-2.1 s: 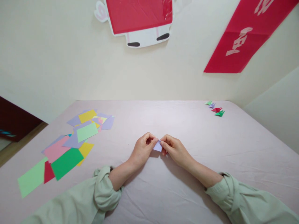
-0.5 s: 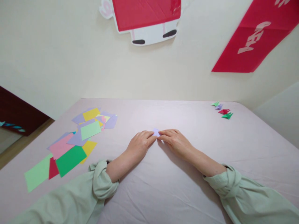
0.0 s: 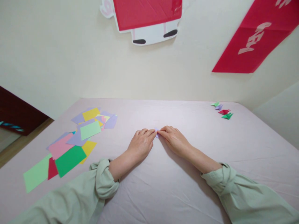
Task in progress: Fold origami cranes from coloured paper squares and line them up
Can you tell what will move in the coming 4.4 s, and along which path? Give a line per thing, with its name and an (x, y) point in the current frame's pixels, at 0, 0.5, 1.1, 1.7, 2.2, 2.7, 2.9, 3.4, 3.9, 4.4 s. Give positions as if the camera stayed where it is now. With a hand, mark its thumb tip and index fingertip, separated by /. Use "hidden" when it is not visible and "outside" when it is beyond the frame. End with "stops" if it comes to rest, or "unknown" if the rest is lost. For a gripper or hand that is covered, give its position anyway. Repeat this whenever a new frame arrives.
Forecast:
folded lavender paper: (157, 134) (156, 134) (157, 133) (157, 136) (156, 137) (157, 140) stops
left hand: (151, 141)/(158, 133) (151, 136)/(156, 129) (152, 140)/(154, 131) (156, 140)/(158, 134) (152, 141)/(158, 137) (151, 144)/(157, 143) (152, 144)/(158, 143) (152, 144)/(158, 143) (155, 144)/(156, 144) (153, 143)/(153, 145)
right hand: (162, 136)/(157, 133) (163, 134)/(157, 132) (170, 136)/(163, 134) (165, 139)/(158, 139) (167, 138)/(161, 136) (164, 142)/(159, 141) (163, 143)/(159, 141) (162, 141)/(159, 141) (162, 140)/(158, 141) (159, 138)/(160, 140)

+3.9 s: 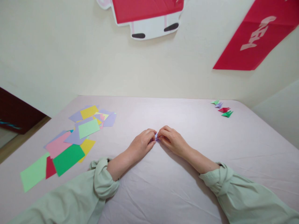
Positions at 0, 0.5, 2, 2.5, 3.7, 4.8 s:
left hand: (154, 142)/(156, 142) (152, 141)/(153, 143) (149, 148)/(155, 142) (150, 148)/(155, 142) (149, 137)/(156, 134) (151, 138)/(154, 140)
right hand: (162, 138)/(158, 139) (159, 136)/(159, 138) (158, 135)/(159, 137) (163, 140)/(156, 139) (164, 141)/(158, 134) (161, 144)/(155, 141)

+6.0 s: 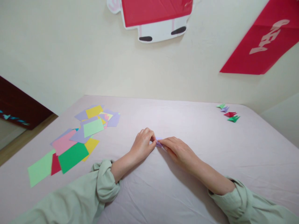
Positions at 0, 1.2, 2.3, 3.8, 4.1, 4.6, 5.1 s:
left hand: (155, 140)/(155, 142) (153, 140)/(156, 141) (153, 141)/(153, 142) (150, 148)/(159, 142) (155, 144)/(159, 140) stops
right hand: (166, 147)/(158, 144) (165, 150)/(160, 149) (164, 152)/(159, 150) (169, 145)/(160, 144) (168, 146)/(159, 145) (167, 144)/(158, 144) (163, 140)/(157, 140)

